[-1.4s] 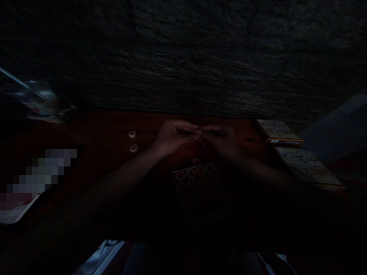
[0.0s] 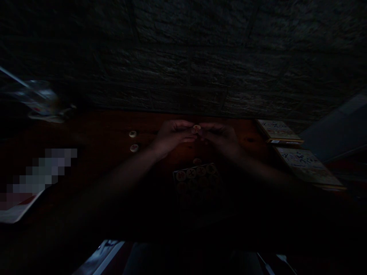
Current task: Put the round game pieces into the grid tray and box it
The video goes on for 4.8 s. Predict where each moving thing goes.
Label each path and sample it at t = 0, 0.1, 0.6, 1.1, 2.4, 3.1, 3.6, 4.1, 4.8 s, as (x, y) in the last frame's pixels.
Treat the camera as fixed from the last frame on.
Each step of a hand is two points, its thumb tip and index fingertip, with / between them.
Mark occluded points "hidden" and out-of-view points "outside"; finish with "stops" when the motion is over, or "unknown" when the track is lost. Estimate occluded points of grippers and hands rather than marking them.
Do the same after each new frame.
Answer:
left hand: (201, 130)/(198, 128) (202, 130)/(197, 129) (204, 132)/(202, 131) (204, 131)/(203, 130) (204, 133)/(201, 129) (202, 137)/(202, 131) (198, 129)/(199, 129) (203, 131)/(202, 131) (196, 119)/(198, 124)
right hand: (197, 130)/(197, 127) (197, 131)/(197, 128) (193, 137)/(195, 129) (196, 129)/(197, 130) (196, 134)/(198, 131) (195, 130)/(198, 134) (194, 135)/(196, 129) (196, 136)/(194, 129) (196, 143)/(198, 138)

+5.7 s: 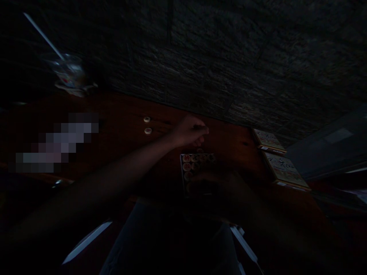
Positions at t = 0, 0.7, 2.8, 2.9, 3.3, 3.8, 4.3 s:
round wooden game piece with dark character: (147, 119) (147, 119) hidden hidden (205, 122) (201, 125) (203, 125)
right hand: (195, 196)/(189, 190) (199, 195)/(188, 192) (197, 131)/(196, 136) (197, 130)/(197, 136) (206, 119)/(202, 127) (202, 124)/(199, 124) (201, 122)/(201, 128)

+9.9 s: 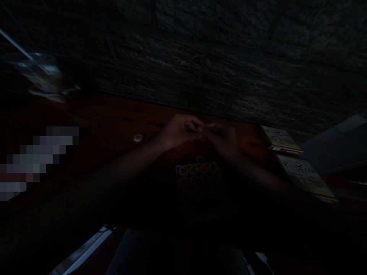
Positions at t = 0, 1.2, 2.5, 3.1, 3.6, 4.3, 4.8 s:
left hand: (204, 138)/(204, 130) (204, 139)/(203, 135) (200, 126)/(200, 123) (200, 126)/(202, 125) (198, 127)/(201, 123) (200, 128)/(199, 125) (199, 130)/(203, 129)
right hand: (197, 126)/(200, 130) (194, 128)/(200, 137) (198, 126)/(198, 127) (196, 130)/(198, 127) (197, 133)/(196, 126) stops

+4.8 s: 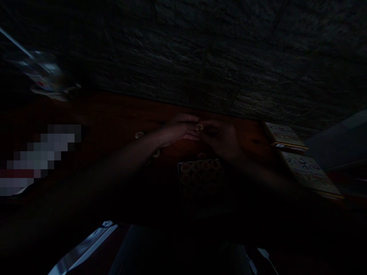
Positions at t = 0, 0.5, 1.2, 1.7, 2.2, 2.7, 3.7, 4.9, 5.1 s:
round wooden game piece with dark character: (200, 128) (203, 146) (213, 189) hidden hidden hidden (201, 199) hidden hidden
round wooden game piece with dark character: (155, 153) (155, 153) hidden hidden hidden hidden (157, 153) (202, 129) (205, 131)
left hand: (201, 127)/(205, 126) (197, 108)/(196, 110) (216, 121)/(215, 124) (208, 121)/(208, 126) (209, 123)/(210, 127) (209, 121)/(209, 126) (158, 161)/(161, 154) (207, 133)/(204, 125) (207, 137)/(207, 129)

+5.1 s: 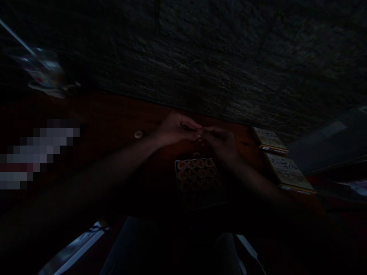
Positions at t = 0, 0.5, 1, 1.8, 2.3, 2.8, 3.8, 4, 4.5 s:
left hand: (202, 138)/(202, 130) (199, 137)/(199, 128) (200, 138)/(199, 129) (200, 139)/(200, 131) (203, 131)/(200, 129) (202, 137)/(199, 127) (200, 128)/(198, 125) stops

